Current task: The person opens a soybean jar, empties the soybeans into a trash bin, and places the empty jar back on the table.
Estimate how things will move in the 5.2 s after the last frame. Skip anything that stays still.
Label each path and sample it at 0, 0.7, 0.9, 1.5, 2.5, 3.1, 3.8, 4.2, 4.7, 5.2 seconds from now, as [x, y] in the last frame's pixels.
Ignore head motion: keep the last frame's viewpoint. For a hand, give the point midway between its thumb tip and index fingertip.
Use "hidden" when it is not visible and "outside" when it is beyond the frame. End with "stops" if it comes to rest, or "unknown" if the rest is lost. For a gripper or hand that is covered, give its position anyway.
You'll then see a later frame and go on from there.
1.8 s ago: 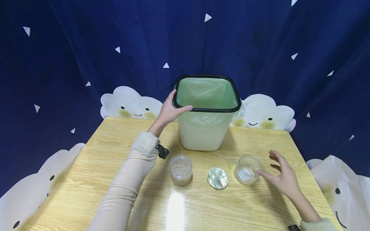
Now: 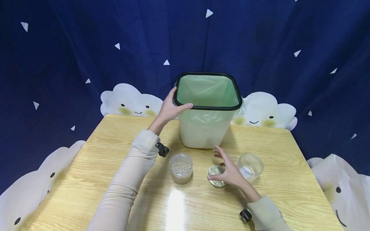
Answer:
clear plastic soybean jar: [182, 171] [182, 171] [182, 171] [182, 171] [181, 171] [181, 170] [187, 161] [191, 160] stops
translucent plastic jar lid: [181, 165] [181, 165] [181, 165] [181, 165] [181, 165] [180, 165] [185, 157] [187, 158] stops
right hand: [213, 161] [197, 163] [195, 164] [194, 163] [186, 166] [182, 168] [188, 159] [192, 161] [195, 162] [195, 162]

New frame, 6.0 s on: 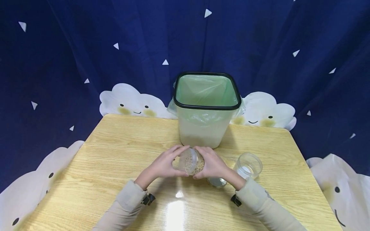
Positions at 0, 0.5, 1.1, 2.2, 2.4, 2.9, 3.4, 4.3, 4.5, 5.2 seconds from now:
clear plastic soybean jar: [194, 162] [194, 163] [194, 162] [195, 163] [195, 163] [194, 162] [194, 162] [195, 161] [197, 161] [203, 160]
translucent plastic jar lid: [187, 161] [187, 162] [187, 161] [188, 162] [188, 162] [187, 162] [187, 161] [187, 159] [179, 158] [164, 162]
left hand: [190, 160] [191, 163] [190, 159] [190, 164] [191, 164] [191, 162] [191, 160] [189, 158] [185, 158] [167, 162]
right hand: [194, 163] [195, 163] [195, 163] [195, 164] [195, 164] [195, 163] [195, 163] [196, 161] [197, 161] [204, 161]

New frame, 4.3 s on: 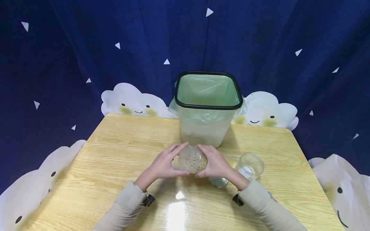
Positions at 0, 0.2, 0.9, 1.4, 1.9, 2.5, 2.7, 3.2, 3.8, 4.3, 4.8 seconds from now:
clear plastic soybean jar: [196, 160] [198, 161] [204, 160] [208, 159] [216, 155] [221, 153] [222, 152] [223, 153] [225, 152] [225, 152] [230, 148]
translucent plastic jar lid: [188, 159] [180, 158] [165, 161] [161, 166] stops
left hand: [190, 158] [186, 157] [168, 161] [165, 165] [164, 166] [169, 148] [168, 141] [168, 119] [173, 100] [181, 92] [184, 94]
right hand: [197, 161] [198, 161] [206, 160] [211, 159] [217, 155] [221, 154] [222, 154] [223, 153] [226, 153] [226, 153] [230, 147]

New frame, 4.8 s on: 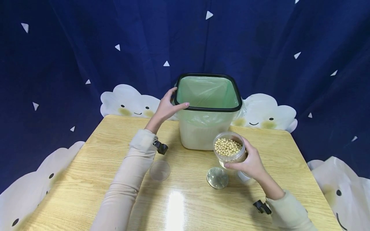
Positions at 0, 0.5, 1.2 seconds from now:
clear plastic soybean jar: [230, 150] [239, 134] [250, 110]
right hand: [230, 149] [239, 134] [249, 109]

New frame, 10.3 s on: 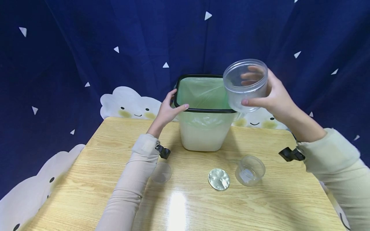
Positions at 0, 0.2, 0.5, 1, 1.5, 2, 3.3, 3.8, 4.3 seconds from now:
clear plastic soybean jar: [246, 85] [245, 93] [240, 105] [227, 128] [220, 147] [210, 155] [191, 170] stops
right hand: [245, 86] [244, 95] [239, 107] [228, 130] [220, 146] [212, 154] [192, 168] [194, 168] [197, 164]

